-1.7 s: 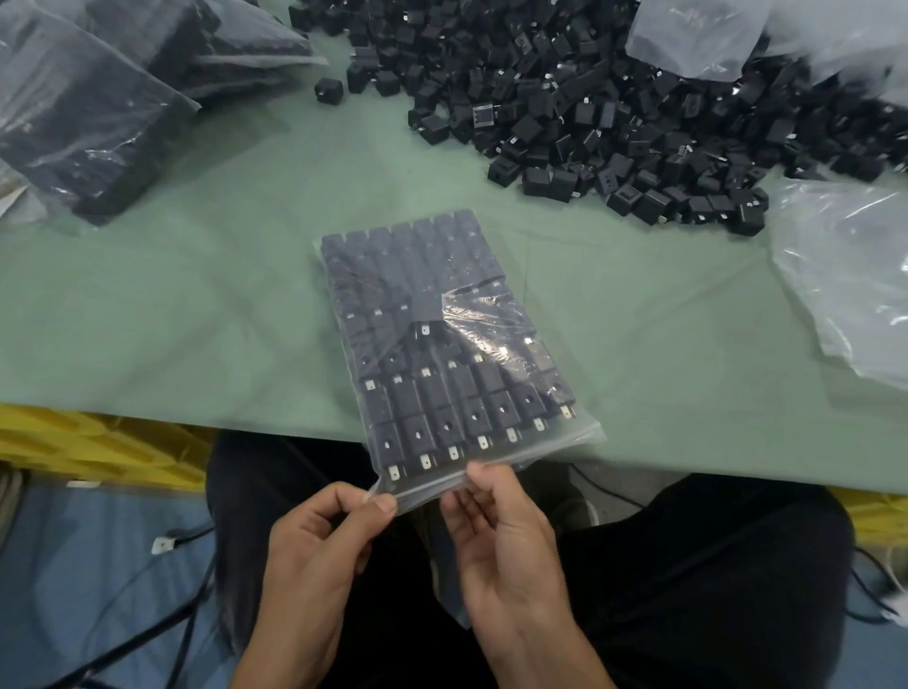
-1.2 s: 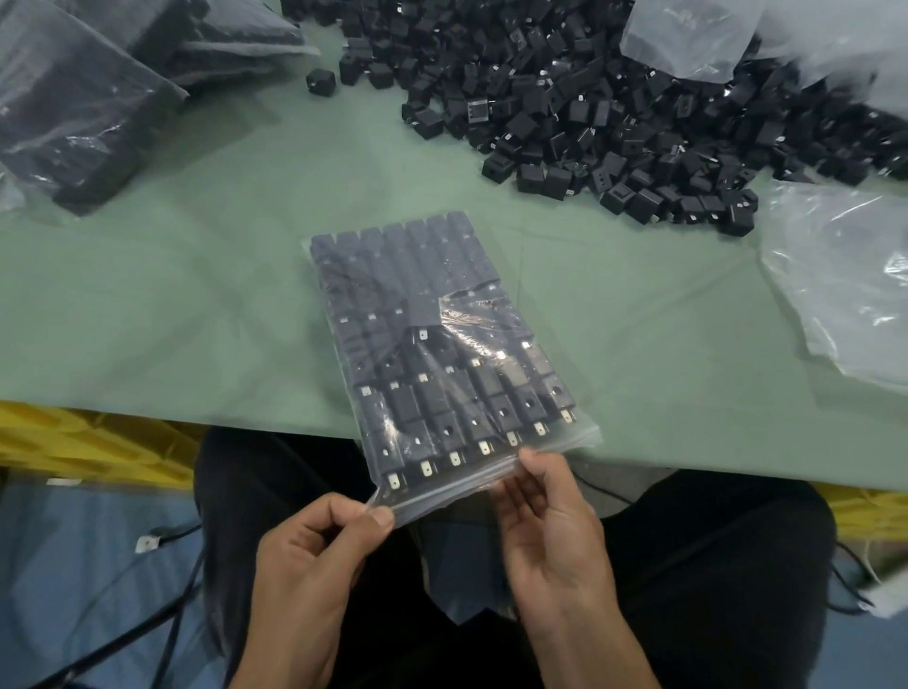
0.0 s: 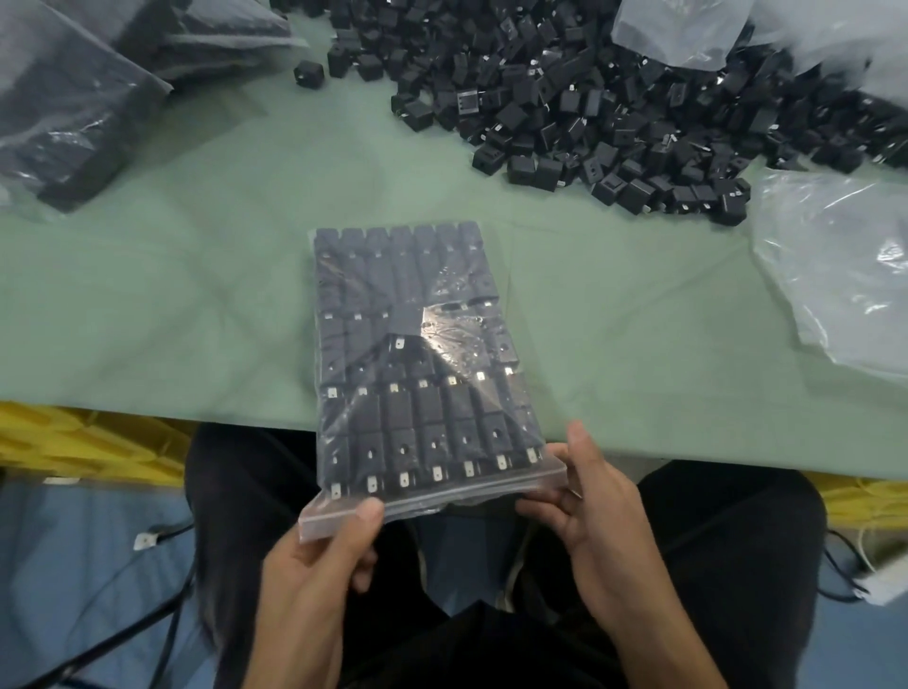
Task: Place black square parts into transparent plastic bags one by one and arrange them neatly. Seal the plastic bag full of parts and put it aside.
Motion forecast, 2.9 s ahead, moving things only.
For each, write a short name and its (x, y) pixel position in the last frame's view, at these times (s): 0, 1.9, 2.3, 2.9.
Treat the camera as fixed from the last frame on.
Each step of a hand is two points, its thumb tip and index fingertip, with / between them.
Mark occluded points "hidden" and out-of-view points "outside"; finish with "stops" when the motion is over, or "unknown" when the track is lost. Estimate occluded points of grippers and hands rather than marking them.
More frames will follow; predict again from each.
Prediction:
clear zip bag: (840, 273) (840, 273) (875, 234) outside

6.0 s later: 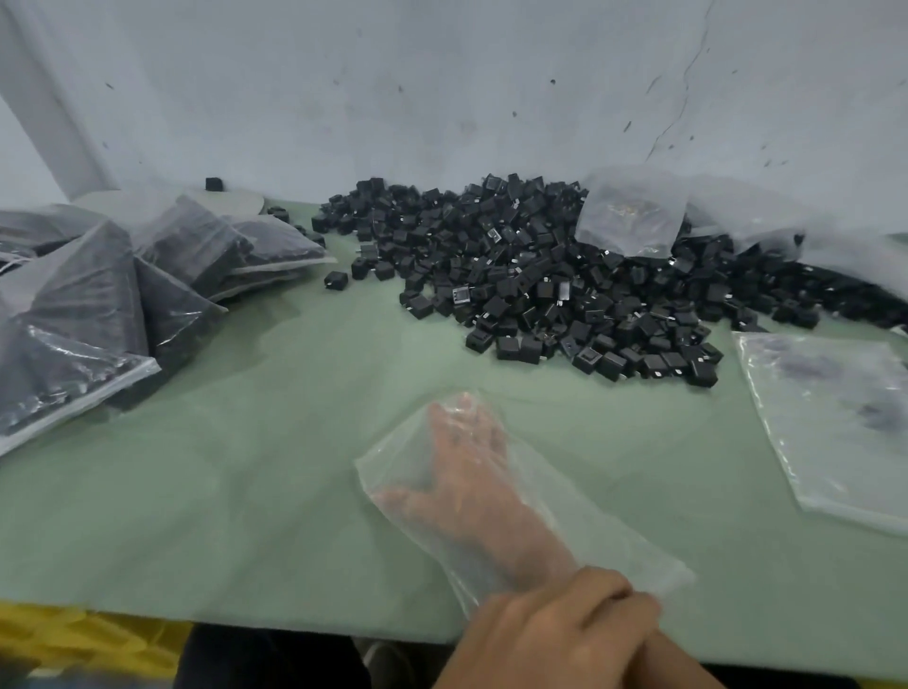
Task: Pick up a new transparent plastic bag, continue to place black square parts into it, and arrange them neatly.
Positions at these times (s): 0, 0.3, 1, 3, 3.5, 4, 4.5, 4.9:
clear zip bag: hidden hidden (416, 442) hidden (512, 511) (537, 516) (545, 513) (537, 517)
black square part: (587, 359) (587, 359) (586, 350) hidden (358, 441) (378, 440) (389, 442) (372, 449)

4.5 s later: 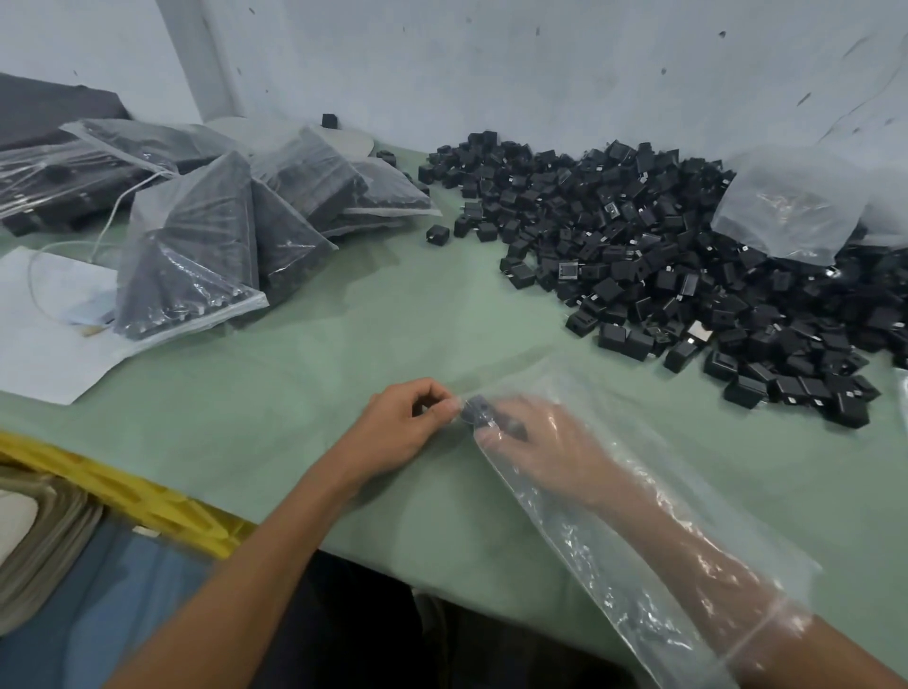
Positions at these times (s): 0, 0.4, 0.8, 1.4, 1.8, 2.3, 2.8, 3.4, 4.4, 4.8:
clear zip bag: (638, 526) (628, 528) (618, 530) (603, 526) (584, 514) (584, 512) (575, 520) (584, 499) (588, 496) (592, 486)
black square part: (478, 412) (462, 416) stops
black square part: (745, 392) (745, 392) (745, 392) (745, 392) (745, 392) (747, 388) (874, 606) (717, 597) (610, 571) (621, 484)
left hand: (455, 402)/(454, 414) (435, 398)/(454, 400) (450, 394)/(460, 406) (463, 397)/(462, 399) (458, 400)/(456, 400) (461, 402)/(460, 399) (461, 398)/(461, 399) stops
right hand: (477, 427)/(471, 420) (465, 424)/(461, 414) (488, 428)/(472, 416) (465, 440)/(469, 436) (655, 552)/(622, 576) (738, 396)/(746, 370) (878, 624)/(842, 572) (738, 607)/(693, 558) (617, 583)/(598, 563) (632, 505)/(608, 469)

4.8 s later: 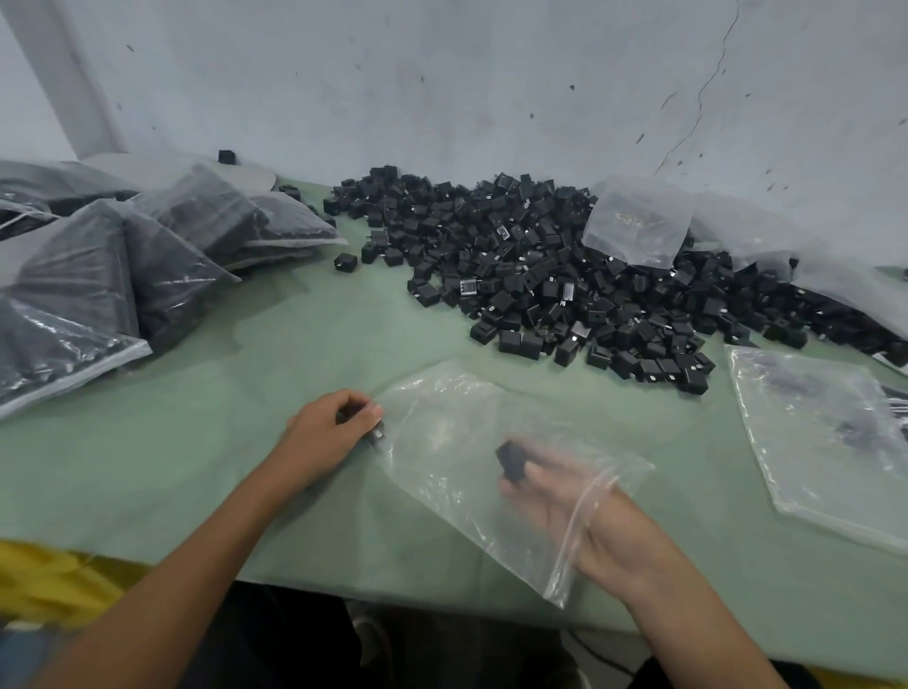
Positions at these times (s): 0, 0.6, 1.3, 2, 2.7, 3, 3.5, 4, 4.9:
black square part: (512, 459) (408, 419) (398, 412) (401, 419) (393, 423) (395, 422) (395, 423) (386, 420) (387, 419)
black square part: hidden hidden hidden hidden hidden hidden hidden (690, 356) (654, 362)
right hand: (522, 475)/(503, 449) (419, 421)/(410, 409) (395, 417)/(389, 412) (386, 422)/(388, 425) (388, 427)/(390, 419) (389, 426)/(389, 422) (396, 426)/(393, 422) (586, 498)/(561, 473) (653, 361)/(645, 339)

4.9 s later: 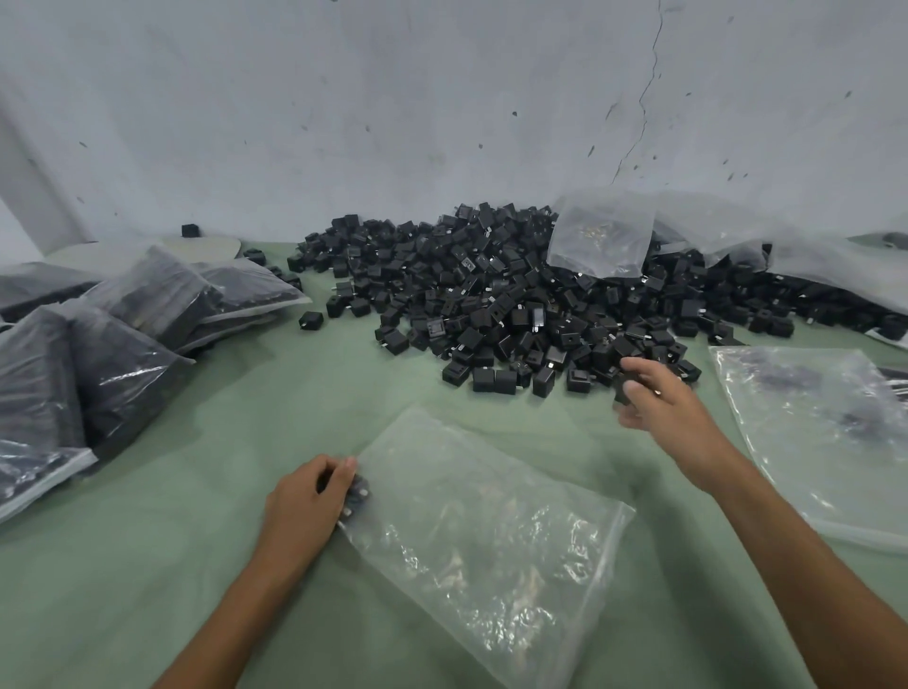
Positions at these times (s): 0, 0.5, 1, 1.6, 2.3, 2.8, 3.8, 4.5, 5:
clear zip bag: (482, 543) (483, 543) (490, 539) (491, 535) (501, 555) (496, 551) (492, 548) (485, 553) (481, 531)
black square part: (629, 386) (615, 597) (425, 489) (365, 472) (376, 490) (373, 497) (376, 481) (370, 479) (368, 481)
black square part: (505, 381) (505, 381) (505, 381) (505, 381) (505, 381) (505, 381) (505, 381) (635, 437) (582, 598)
left hand: (350, 459)/(356, 486) (350, 459)/(353, 486) (350, 459)/(350, 487) (344, 457)/(347, 483) (359, 462)/(360, 484) (367, 457)/(364, 473) (368, 458)/(376, 473) stops
right hand: (629, 385)/(617, 362) (580, 617)/(560, 572) (420, 490)/(415, 490) (382, 488)/(363, 483) (353, 519)/(364, 468) (354, 516)/(350, 475) (541, 393)/(525, 379) (619, 452)/(614, 426) (595, 615)/(575, 582)

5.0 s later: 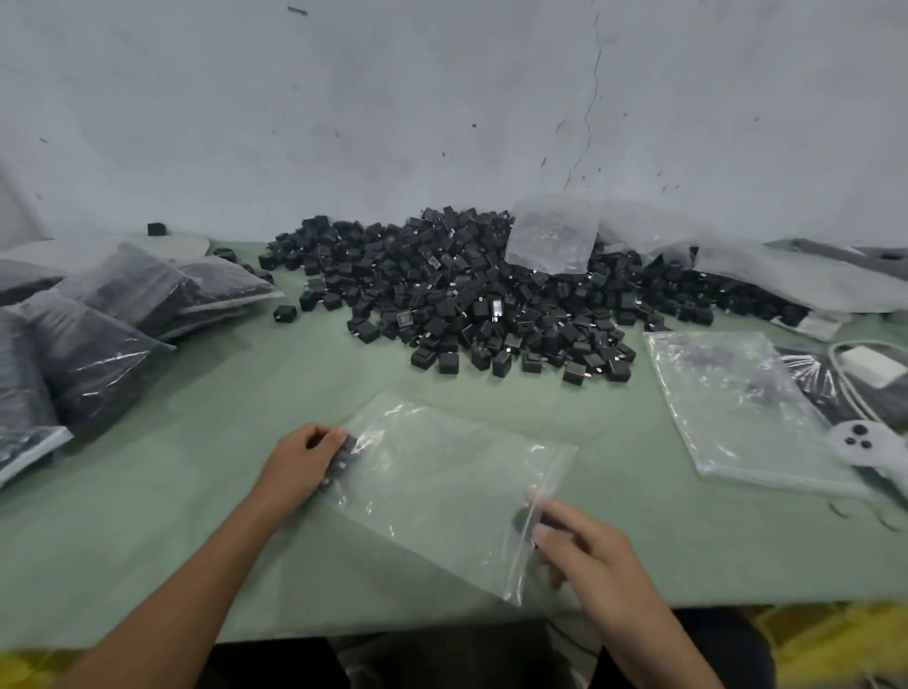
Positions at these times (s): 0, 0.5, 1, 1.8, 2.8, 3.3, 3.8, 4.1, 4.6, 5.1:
clear zip bag: (447, 490) (449, 483) (447, 472) (444, 470) (445, 479) (433, 483) (453, 491) stops
black square part: (528, 521) (445, 466) (411, 436) (387, 426) (373, 438) (350, 433) stops
left hand: (341, 429)/(348, 446) (341, 426)/(349, 441) (341, 430)/(345, 449) (340, 429)/(340, 447) (338, 429)/(340, 445) (332, 430)/(337, 439) (332, 430)/(339, 412) (334, 427)/(349, 409) (351, 428)/(358, 432) (349, 431)/(359, 430)
right hand: (538, 535)/(522, 509) (451, 472)/(439, 465) (404, 435)/(397, 424) (390, 438)/(381, 429) (380, 433)/(375, 431) (377, 437)/(370, 435) (374, 493)/(361, 489) (337, 441)/(313, 437) (356, 469)/(358, 425) (418, 480)/(431, 405)

